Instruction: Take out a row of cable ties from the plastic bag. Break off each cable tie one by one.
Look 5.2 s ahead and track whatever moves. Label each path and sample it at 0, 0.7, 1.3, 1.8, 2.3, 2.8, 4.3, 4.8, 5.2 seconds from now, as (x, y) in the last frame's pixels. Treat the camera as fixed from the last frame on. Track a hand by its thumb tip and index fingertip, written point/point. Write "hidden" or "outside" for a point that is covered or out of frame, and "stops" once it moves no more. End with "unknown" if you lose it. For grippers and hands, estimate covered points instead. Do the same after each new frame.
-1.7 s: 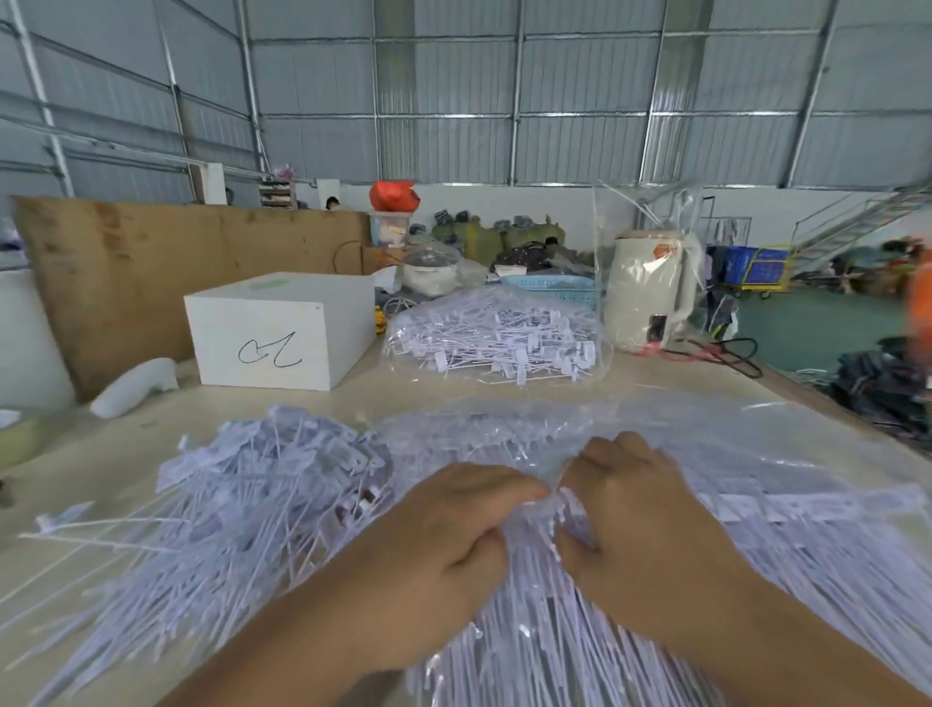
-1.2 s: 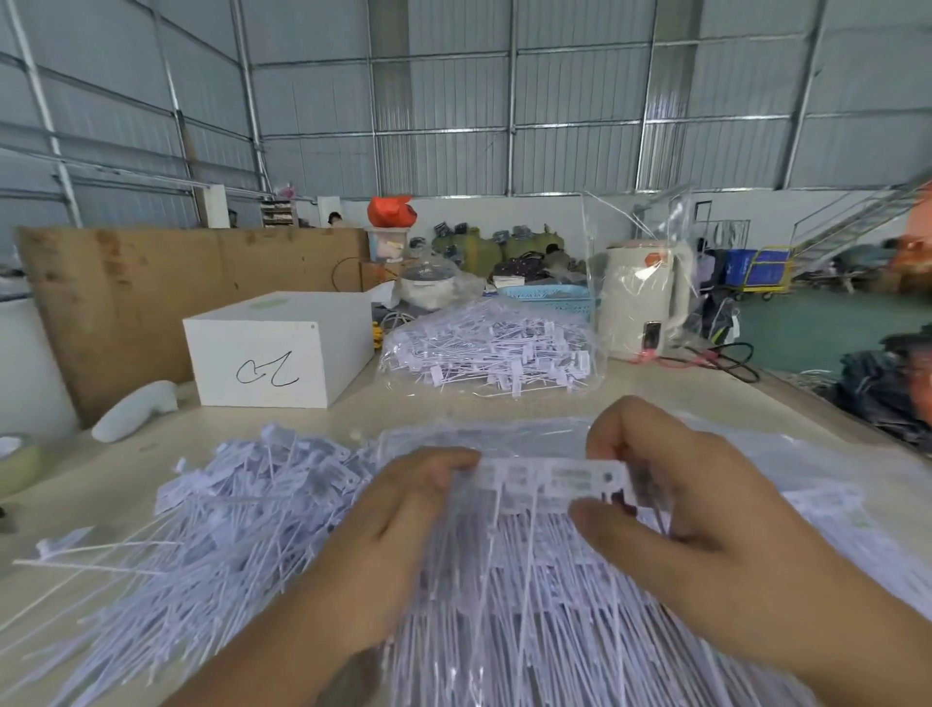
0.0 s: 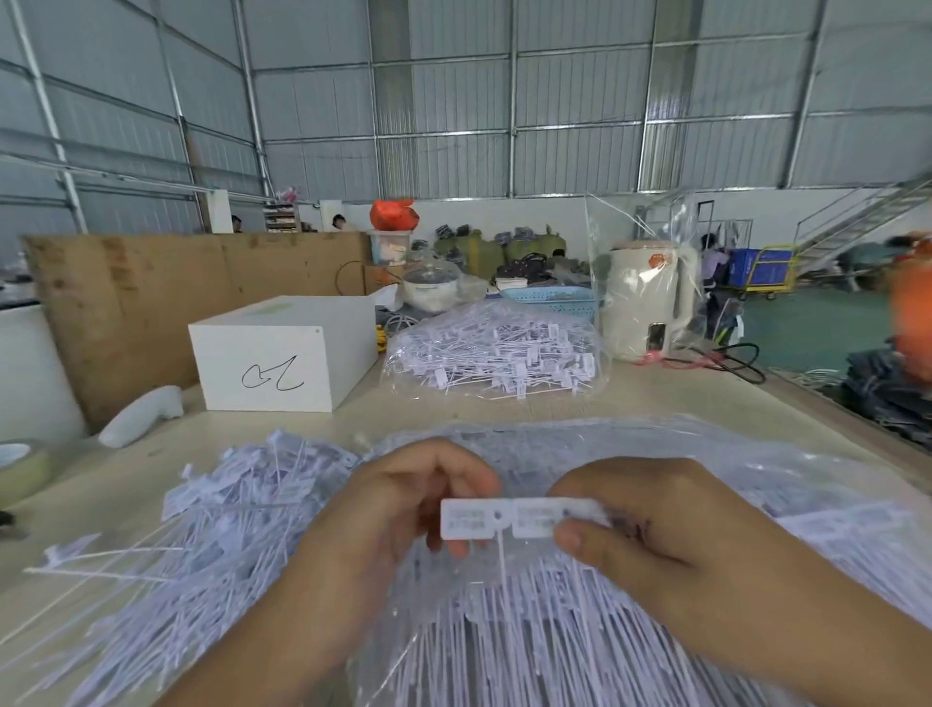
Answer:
row of white cable ties: (521, 525) (514, 509) (531, 539) (531, 553) (526, 504) (532, 526) (509, 496) (499, 518) (501, 499)
left hand: (453, 500)/(499, 504) (529, 493)/(528, 496) (514, 550)/(562, 542) (530, 558)/(543, 559) (507, 493)/(542, 474) (508, 511)/(554, 481) (489, 465)/(512, 452) (481, 463)/(511, 463) (482, 464)/(504, 460)
right hand: (547, 516)/(567, 528) (525, 492)/(536, 535) (515, 555)/(516, 487) (527, 570)/(546, 575) (527, 496)/(543, 525) (522, 536)/(512, 464) (526, 486)/(533, 519) (518, 514)/(548, 560) (516, 484)/(487, 534)

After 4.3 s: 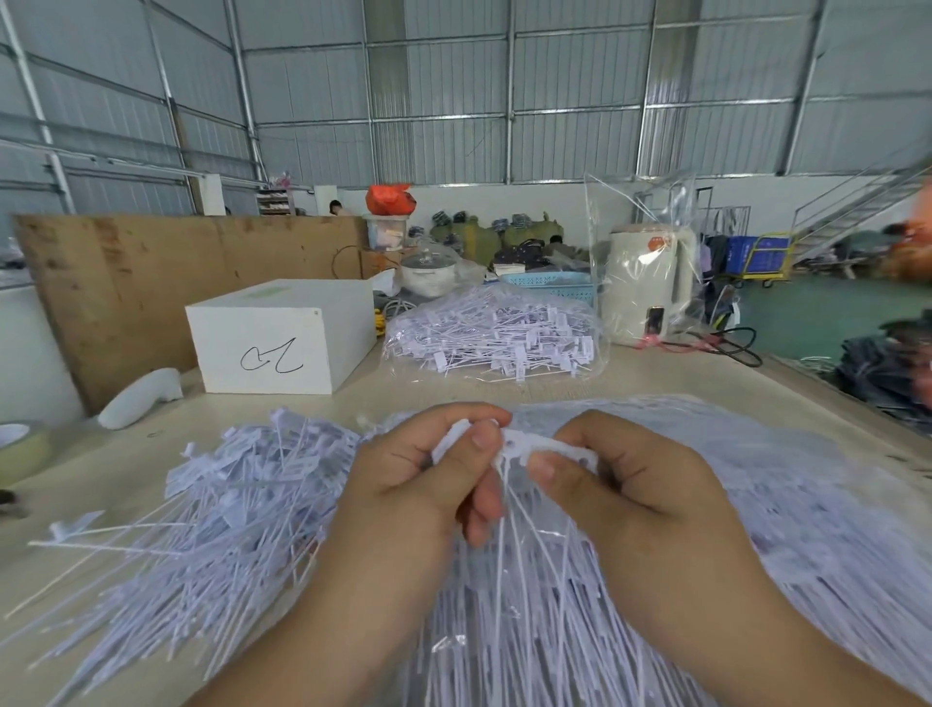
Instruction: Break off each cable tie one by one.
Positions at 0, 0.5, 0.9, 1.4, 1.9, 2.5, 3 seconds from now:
row of white cable ties: (515, 464) (505, 485) (508, 467) (465, 461) (496, 500) (515, 497) (529, 476)
left hand: (497, 432)/(519, 421) (489, 431)/(517, 432) (489, 433)/(510, 430) (455, 415)/(475, 417) (487, 446)/(512, 452) (509, 485)/(552, 468) (577, 584)/(588, 472)
right hand: (532, 455)/(539, 486) (525, 481)/(553, 527) (523, 451)/(495, 499) (555, 428)/(549, 463) (514, 480)/(532, 532) (509, 483)/(482, 493) (533, 447)/(537, 463)

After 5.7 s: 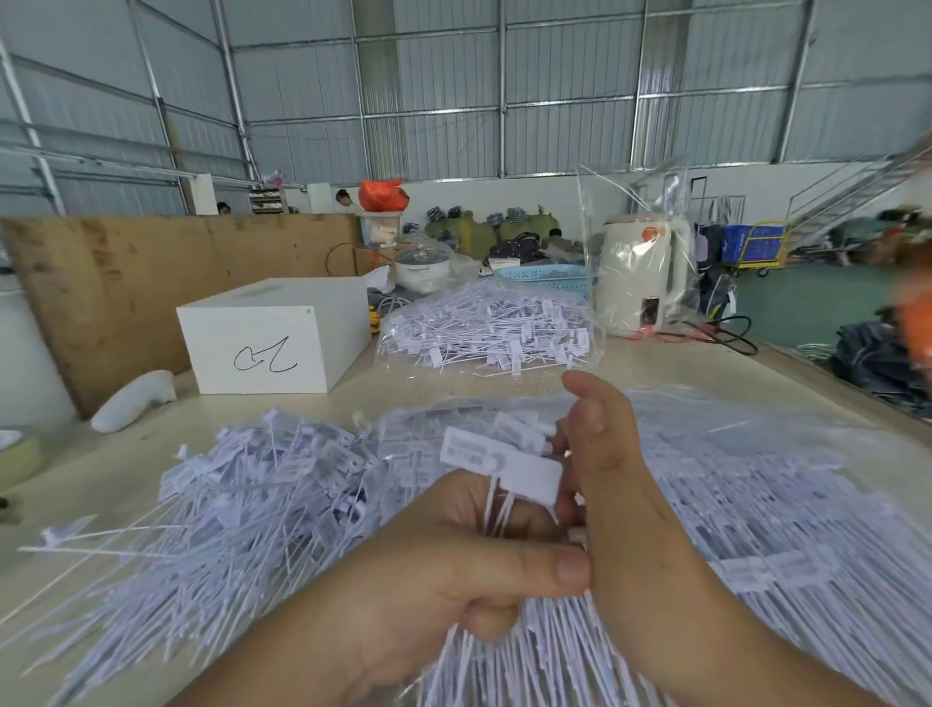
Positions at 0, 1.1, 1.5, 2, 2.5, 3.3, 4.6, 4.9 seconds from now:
row of white cable ties: (502, 474) (483, 455) (480, 473) (372, 426) (466, 473) (382, 442) (450, 459) (386, 441)
left hand: (617, 591)/(587, 582) (536, 460)/(546, 454) (536, 491)/(517, 534) (449, 387)/(430, 408) (551, 526)/(569, 476) (410, 400)/(409, 413) (510, 432)/(509, 457) (445, 400)/(448, 421)
right hand: (550, 506)/(522, 404) (523, 485)/(572, 509) (518, 526)/(498, 552) (589, 379)/(582, 418) (507, 511)/(472, 434) (588, 367)/(616, 423) (509, 451)/(523, 507) (594, 373)/(594, 434)

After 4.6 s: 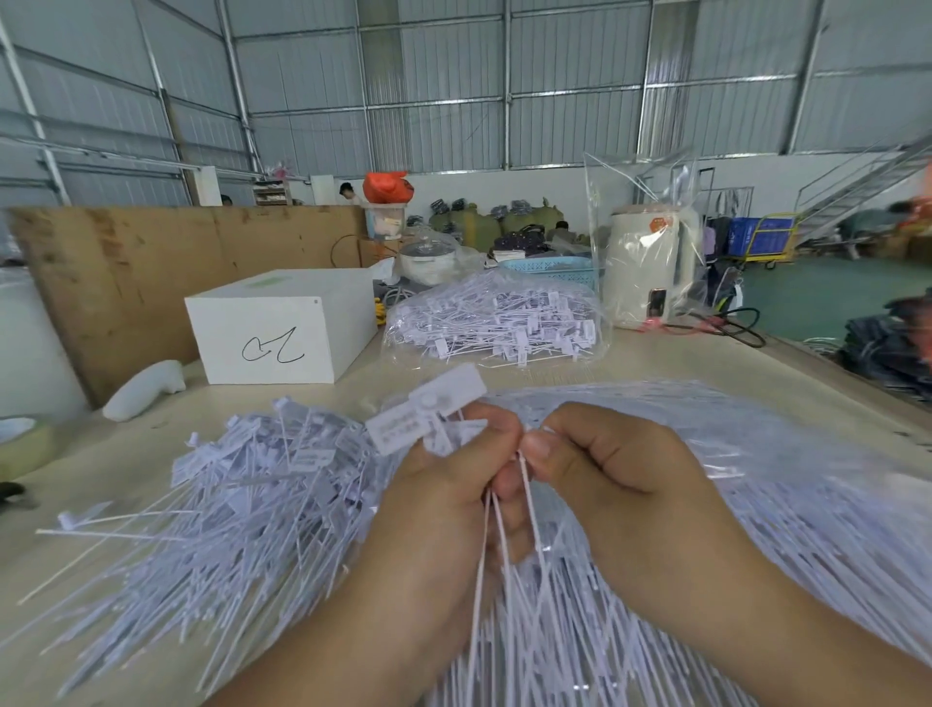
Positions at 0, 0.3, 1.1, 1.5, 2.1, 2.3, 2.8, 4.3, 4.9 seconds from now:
row of white cable ties: (463, 445) (399, 426) (520, 475) (460, 442) (396, 423) (485, 450) (485, 459) (488, 445) (425, 423)
left hand: (523, 418)/(522, 443) (458, 386)/(461, 407) (613, 484)/(636, 504) (501, 423)/(504, 439) (422, 372)/(427, 410) (521, 421)/(551, 440) (535, 448)/(534, 462) (572, 457)/(566, 490) (482, 418)/(467, 405)
right hand: (522, 437)/(535, 491) (608, 359)/(606, 421) unknown

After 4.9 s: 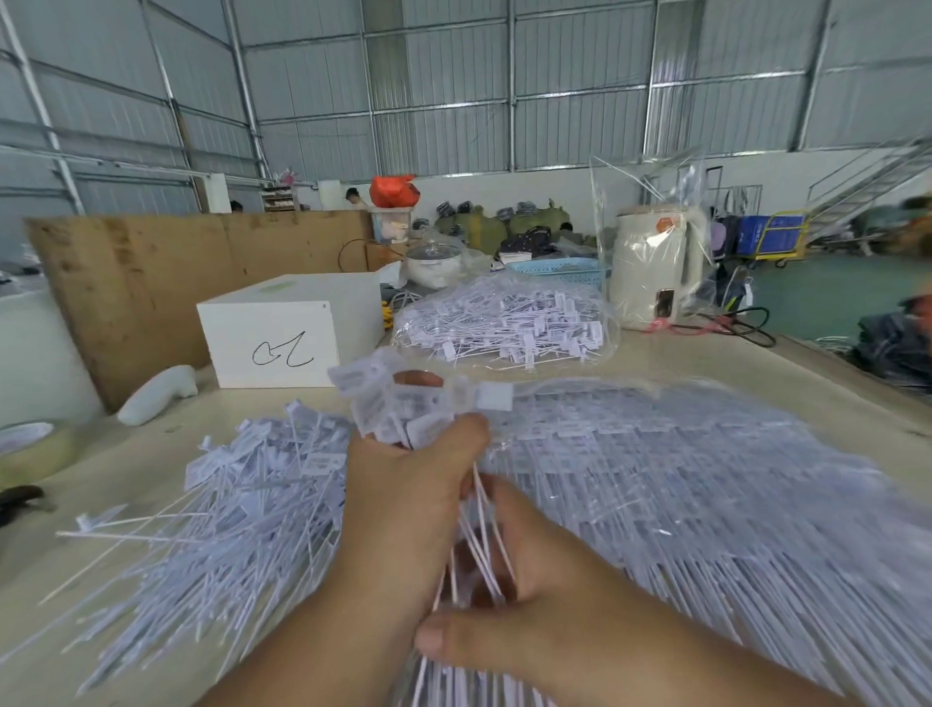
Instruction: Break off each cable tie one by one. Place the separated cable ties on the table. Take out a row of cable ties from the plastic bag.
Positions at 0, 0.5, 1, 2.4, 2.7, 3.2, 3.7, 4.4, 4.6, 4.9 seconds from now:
row of white cable ties: (434, 426) (487, 412) (352, 417) hidden hidden hidden hidden hidden hidden hidden
row of white cable ties: hidden hidden hidden hidden hidden (523, 525) (556, 512) (512, 502) (531, 481) (545, 481)
left hand: (490, 420)/(475, 407) (543, 453)/(551, 450) (355, 430)/(327, 386) (547, 587)/(563, 441) (444, 497)/(488, 458) (444, 456)/(461, 456) (465, 467)/(477, 458) (446, 468)/(463, 455) (467, 420)/(511, 431) (550, 488)/(541, 461)
right hand: (418, 631)/(415, 494) (473, 530)/(442, 522) (545, 525)/(564, 536) (579, 487)/(520, 465) (539, 511)/(523, 521) (526, 520)/(519, 492) (551, 511)/(550, 504) (565, 501)/(580, 493) (551, 490)/(556, 493) (556, 491)/(554, 489)

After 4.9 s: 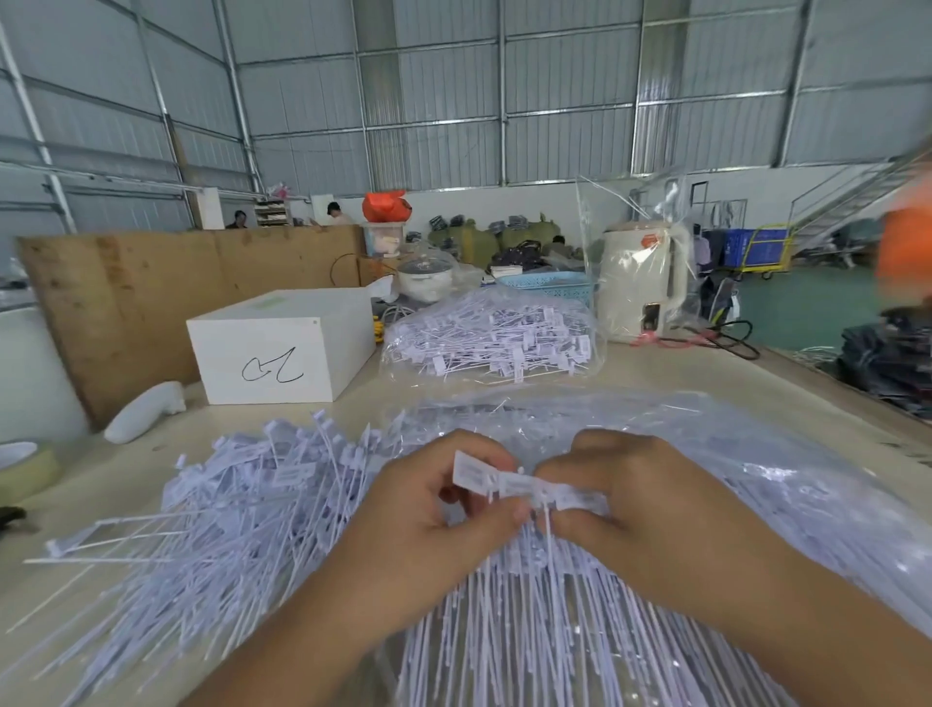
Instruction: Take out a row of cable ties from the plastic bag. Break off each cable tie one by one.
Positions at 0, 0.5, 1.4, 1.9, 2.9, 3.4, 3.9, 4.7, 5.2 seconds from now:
row of white cable ties: (527, 499) (505, 493) (461, 466) (465, 436) (532, 490) (533, 513) (459, 422) (482, 448) (508, 458)
left hand: (531, 506)/(524, 479) (523, 488)/(499, 481) (358, 384)/(349, 383) (377, 381)/(380, 388) (515, 496)/(571, 440) (525, 542)/(525, 521) (402, 373)/(401, 389) (397, 440)/(408, 432) (484, 443)/(500, 429)
right hand: (539, 507)/(536, 506) (525, 507)/(512, 487) (513, 496)/(570, 508) (571, 468)/(563, 466) (542, 506)/(522, 461) (503, 516)/(567, 530) (536, 480)/(548, 441) (611, 443)/(590, 465) (544, 445)/(542, 454)

